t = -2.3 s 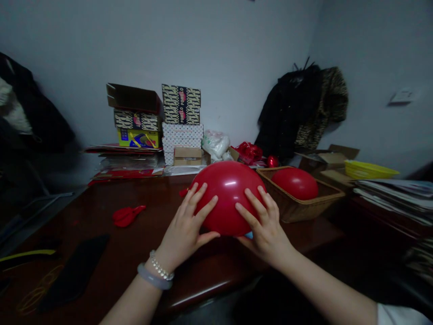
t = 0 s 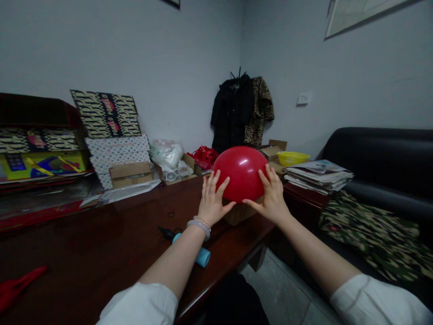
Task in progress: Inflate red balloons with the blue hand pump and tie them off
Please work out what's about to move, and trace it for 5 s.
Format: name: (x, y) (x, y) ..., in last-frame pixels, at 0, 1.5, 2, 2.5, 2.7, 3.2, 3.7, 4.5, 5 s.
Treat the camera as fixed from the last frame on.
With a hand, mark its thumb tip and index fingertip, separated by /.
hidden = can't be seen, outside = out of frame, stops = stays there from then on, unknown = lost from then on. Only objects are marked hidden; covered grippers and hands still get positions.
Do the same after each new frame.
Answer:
small limp red balloon: (9, 289) (9, 289) (9, 289) (9, 289) (9, 289) outside outside (84, 278) (87, 291)
small limp red balloon: outside outside outside outside hidden hidden hidden hidden (67, 312)
left hand: (232, 201)/(229, 179) (216, 211)/(206, 189) (149, 261)/(134, 237) outside outside outside outside (32, 301)/(42, 293) outside/(46, 314)
right hand: (246, 199)/(261, 171) (239, 222)/(250, 202) (164, 277)/(154, 258) outside outside (63, 321)/(53, 303) (89, 293)/(85, 276) (112, 274)/(114, 256) (117, 290)/(116, 271)

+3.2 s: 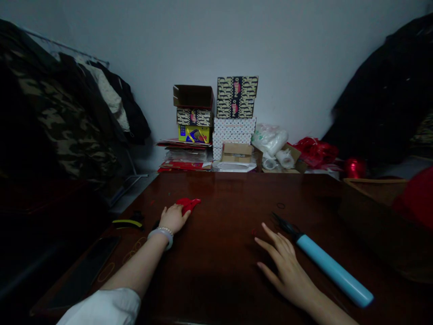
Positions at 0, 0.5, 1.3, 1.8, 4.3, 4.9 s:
small limp red balloon: (185, 203) (185, 202) (222, 218) (231, 231) (222, 223) (222, 223)
small limp red balloon: hidden hidden hidden (234, 243) (224, 237) (224, 237)
left hand: (189, 211)/(186, 206) (192, 212)/(192, 209) (223, 222)/(226, 220) (250, 256)/(248, 243) outside/(230, 306) outside
right hand: (264, 260)/(257, 240) (270, 247)/(266, 230) (284, 242)/(283, 226) (296, 263)/(293, 243) unknown

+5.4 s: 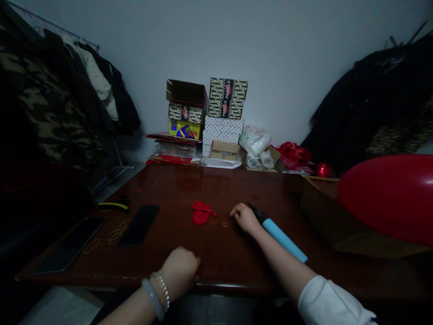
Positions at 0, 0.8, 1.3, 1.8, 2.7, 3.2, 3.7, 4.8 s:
small limp red balloon: (200, 207) (202, 198) (203, 192) (209, 197) (204, 204) (201, 200) (203, 196) (184, 204)
blue hand pump: (281, 237) (281, 237) (282, 234) (273, 223) (243, 226) (239, 228) (239, 228) (228, 234)
left hand: (197, 277)/(196, 271) (218, 202)/(217, 203) (203, 184)/(204, 186) (210, 198)/(208, 192) (202, 197)/(200, 195) (211, 200)/(196, 192) (204, 196)/(210, 197) (195, 190)/(200, 199)
right hand: (231, 212)/(231, 208) (259, 225)/(259, 217) (282, 237)/(285, 224) (271, 229)/(273, 218) (245, 233)/(244, 213) (241, 236)/(242, 216) (240, 236)/(242, 216) (231, 243)/(232, 224)

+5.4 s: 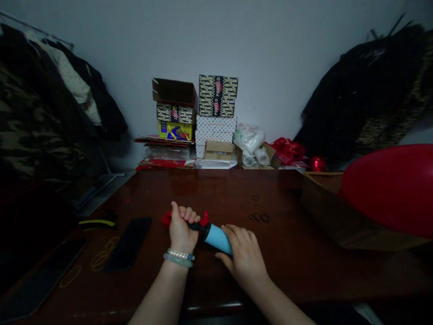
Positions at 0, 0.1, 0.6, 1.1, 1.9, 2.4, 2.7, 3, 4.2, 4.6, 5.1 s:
small limp red balloon: (168, 219) (167, 224) (168, 203) (144, 208) (169, 203) (160, 201) (173, 204) (169, 207) (156, 204) (163, 207) (168, 215)
blue hand pump: (219, 239) (220, 234) (225, 231) (235, 228) (233, 237) (237, 236) stops
left hand: (175, 201)/(181, 217) (173, 203)/(182, 218) (180, 185)/(188, 202) (165, 192)/(171, 204) (187, 194)/(192, 212) (178, 192)/(184, 208) (190, 196)/(196, 213) (185, 195)/(191, 210) (177, 195)/(183, 209) (182, 196)/(187, 211) (183, 195)/(190, 211)
right hand: (223, 250)/(222, 227) (226, 243)/(225, 224) (226, 244)/(227, 224) (238, 238)/(235, 218) (235, 248)/(235, 227) (239, 245)/(238, 225) (237, 248)/(237, 227) (236, 245)/(236, 226) (240, 243)/(239, 223) (241, 243)/(241, 228) (238, 243)/(239, 229)

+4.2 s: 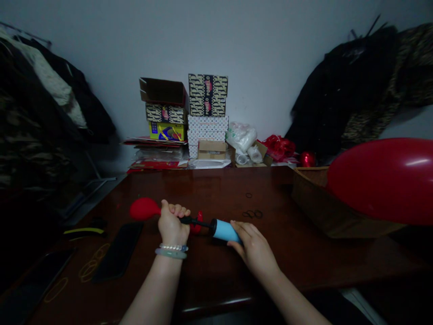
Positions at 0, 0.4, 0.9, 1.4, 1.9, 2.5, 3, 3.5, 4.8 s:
small limp red balloon: (143, 209) (151, 211) (156, 220) (144, 208) (161, 203) (142, 206) (158, 206) (139, 206) (149, 206)
left hand: (165, 198)/(171, 212) (170, 199)/(176, 214) (172, 199)/(179, 214) (165, 198)/(170, 213) (182, 196)/(185, 215) (165, 195)/(168, 212) (177, 196)/(182, 214) (159, 193)/(166, 212) (169, 195)/(176, 215)

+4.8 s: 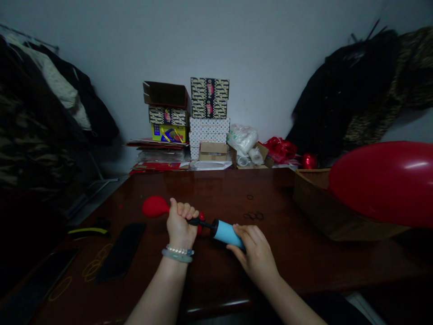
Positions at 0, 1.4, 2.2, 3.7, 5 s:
small limp red balloon: (154, 207) (165, 210) (154, 210) (160, 212) (145, 209)
left hand: (173, 197)/(179, 216) (183, 201)/(189, 219) (173, 200)/(178, 217) (178, 200)/(185, 217) (165, 196)/(172, 213)

